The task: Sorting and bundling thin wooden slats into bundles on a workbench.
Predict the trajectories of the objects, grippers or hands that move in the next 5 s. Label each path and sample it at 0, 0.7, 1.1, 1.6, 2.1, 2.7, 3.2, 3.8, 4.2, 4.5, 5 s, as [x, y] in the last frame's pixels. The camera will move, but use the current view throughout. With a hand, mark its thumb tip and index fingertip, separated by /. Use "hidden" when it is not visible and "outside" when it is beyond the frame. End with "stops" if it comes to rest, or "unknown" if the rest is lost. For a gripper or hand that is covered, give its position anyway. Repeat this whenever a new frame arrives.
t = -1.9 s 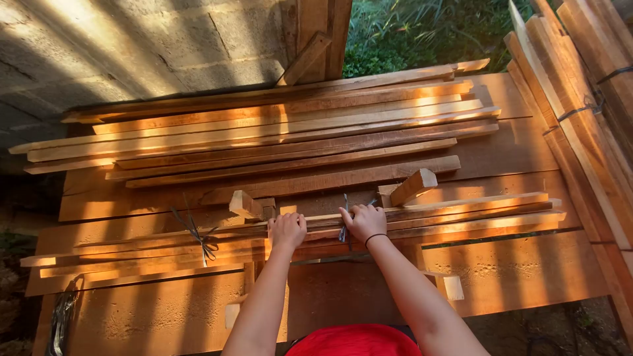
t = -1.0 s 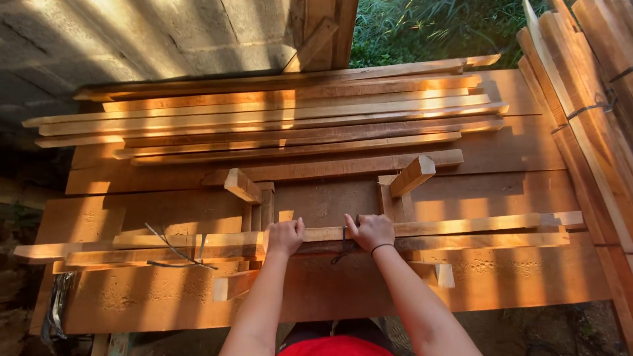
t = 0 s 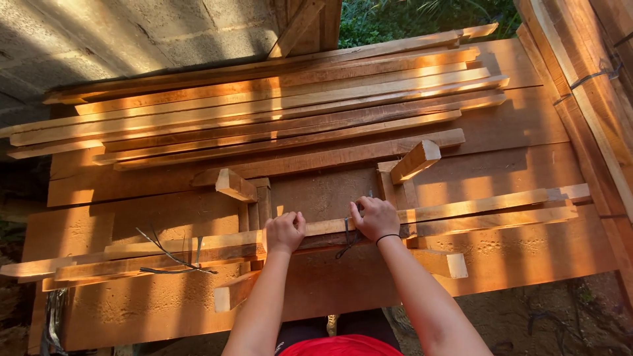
tied bundle of wooden slats: [318, 235] [319, 237] [314, 238] [308, 241] [309, 216] [308, 211] [308, 213] [310, 218] [309, 215] [313, 229] [317, 227]
left hand: [299, 215]/[295, 225] [319, 241]/[301, 233] [309, 237]/[305, 231] [277, 236]/[297, 236] [257, 214]/[281, 211] [298, 191]/[298, 189] [293, 191]/[289, 200] [292, 195]/[288, 205] [297, 202]/[288, 199] [308, 246]/[292, 212] [290, 245]/[289, 216]
right hand: [354, 207]/[361, 208] [339, 238]/[354, 216] [336, 242]/[348, 214] [314, 246]/[322, 239] [318, 231]/[317, 192] [323, 232]/[319, 189] [324, 191]/[341, 196] [326, 200]/[343, 197] [327, 208]/[341, 191] [331, 236]/[345, 206] [344, 242]/[350, 211]

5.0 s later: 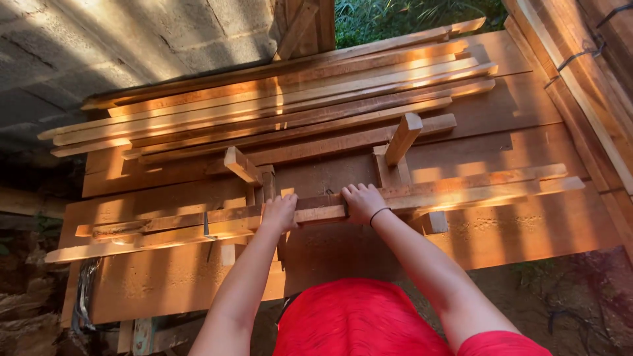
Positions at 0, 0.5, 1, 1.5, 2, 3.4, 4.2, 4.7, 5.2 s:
tied bundle of wooden slats: [318, 210] [318, 216] [315, 210] [305, 210] [307, 213] [311, 192] [309, 194] [308, 192] [306, 199]
left hand: [295, 228]/[293, 201] [294, 232]/[293, 206] [315, 224]/[296, 195] [269, 223]/[285, 231] [267, 204]/[290, 210] [295, 175]/[290, 188] [292, 189]/[285, 181] [268, 229]/[284, 226] [247, 217]/[269, 216]
right hand: [344, 221]/[348, 193] [343, 228]/[346, 198] [325, 206]/[337, 194] [297, 190]/[314, 203] [297, 195]/[320, 206] [319, 166]/[338, 179] [320, 166]/[335, 178] [320, 168]/[337, 180] [325, 187]/[341, 185]

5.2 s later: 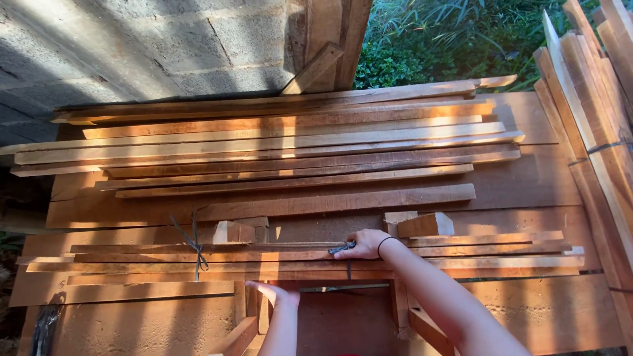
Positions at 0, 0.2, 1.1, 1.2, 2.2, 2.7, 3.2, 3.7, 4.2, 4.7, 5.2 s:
tied bundle of wooden slats: [312, 262] [311, 260] outside outside outside outside outside outside outside outside outside
left hand: [245, 281]/[267, 270] [243, 273]/[270, 262] outside/[256, 322] outside/[271, 324] outside outside [619, 242]/[601, 245] [610, 184]/[579, 194] [613, 172]/[565, 163] [627, 192]/[614, 170] [620, 225]/[613, 199]
right hand: [335, 258]/[351, 248] [332, 254]/[349, 246] outside outside outside outside outside outside outside [619, 270]/outside [632, 267]/outside

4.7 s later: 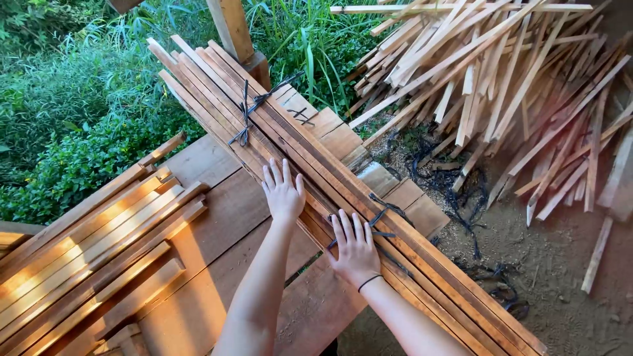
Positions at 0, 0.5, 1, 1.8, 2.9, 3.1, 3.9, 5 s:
long pale wooden slat: outside outside outside outside outside outside [4, 266] outside
left hand: [300, 175]/[285, 161] [293, 218]/[276, 199] [192, 280]/[181, 270] outside outside outside outside outside
right hand: [324, 250]/[333, 216] [332, 241]/[340, 203] [334, 228]/[347, 195] outside/[52, 347] [55, 282]/[65, 257] [39, 281]/[59, 251] [39, 246]/[68, 219] [7, 273]/[66, 258]

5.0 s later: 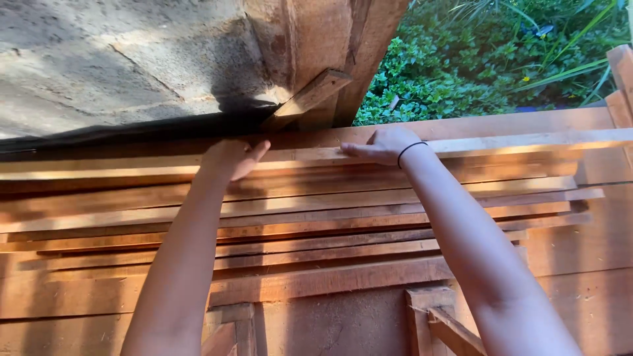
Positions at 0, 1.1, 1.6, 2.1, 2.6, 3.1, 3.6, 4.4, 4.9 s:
thin dark brown wooden slat: hidden hidden [300, 266] [315, 295] outside outside [329, 341] [313, 330] [308, 342]
long pale wooden slat: [312, 156] [313, 275] [319, 301] [319, 301] [319, 301] [319, 301] [319, 301] [319, 301] [311, 291]
left hand: [270, 147]/[248, 167] [295, 261]/[269, 261] [287, 258]/[269, 230] [299, 267]/[294, 245] [315, 341]/[310, 312] [309, 328]/[308, 313] [308, 313]/[309, 300] [306, 310]/[302, 295] [279, 278]/[279, 253]
right hand: [342, 147]/[370, 159] [333, 240]/[346, 212] [344, 254]/[354, 226] [348, 279]/[364, 256] outside/[388, 339] [358, 334]/[368, 312] [352, 311]/[357, 296] [341, 314]/[348, 296] [357, 285]/[359, 258]

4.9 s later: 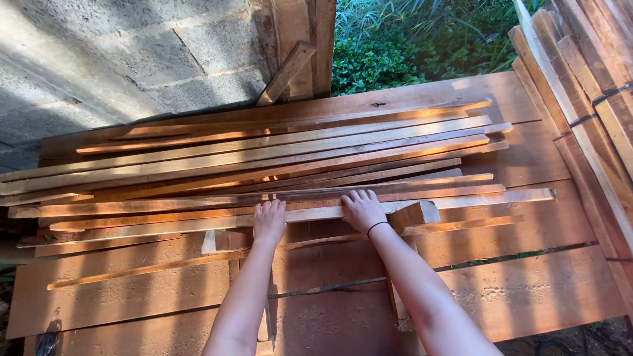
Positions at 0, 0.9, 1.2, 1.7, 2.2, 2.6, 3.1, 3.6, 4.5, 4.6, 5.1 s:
reddish wooden slat with tapered ends: [267, 200] [264, 179] [277, 182] [288, 169] [314, 182] [313, 212] [312, 222] [308, 228] [306, 243] stops
long pale wooden slat: [307, 215] [301, 180] [305, 186] [295, 193] stops
left hand: [283, 225]/[282, 203] [278, 194]/[277, 172] [280, 182]/[272, 174] [277, 177]/[273, 167] [287, 194]/[282, 182] [291, 222]/[286, 209] [293, 231]/[290, 221] [298, 236]/[297, 225] [293, 253]/[292, 244] [295, 259]/[292, 247] [289, 223]/[285, 217]
right hand: [346, 220]/[344, 196] [344, 185]/[342, 162] [334, 174]/[341, 162] [333, 176]/[343, 161] [346, 192]/[359, 178] [350, 222]/[361, 208] [344, 228]/[349, 213] [338, 235]/[338, 215] [347, 256]/[342, 234] [350, 261]/[345, 238] [340, 223]/[347, 211]

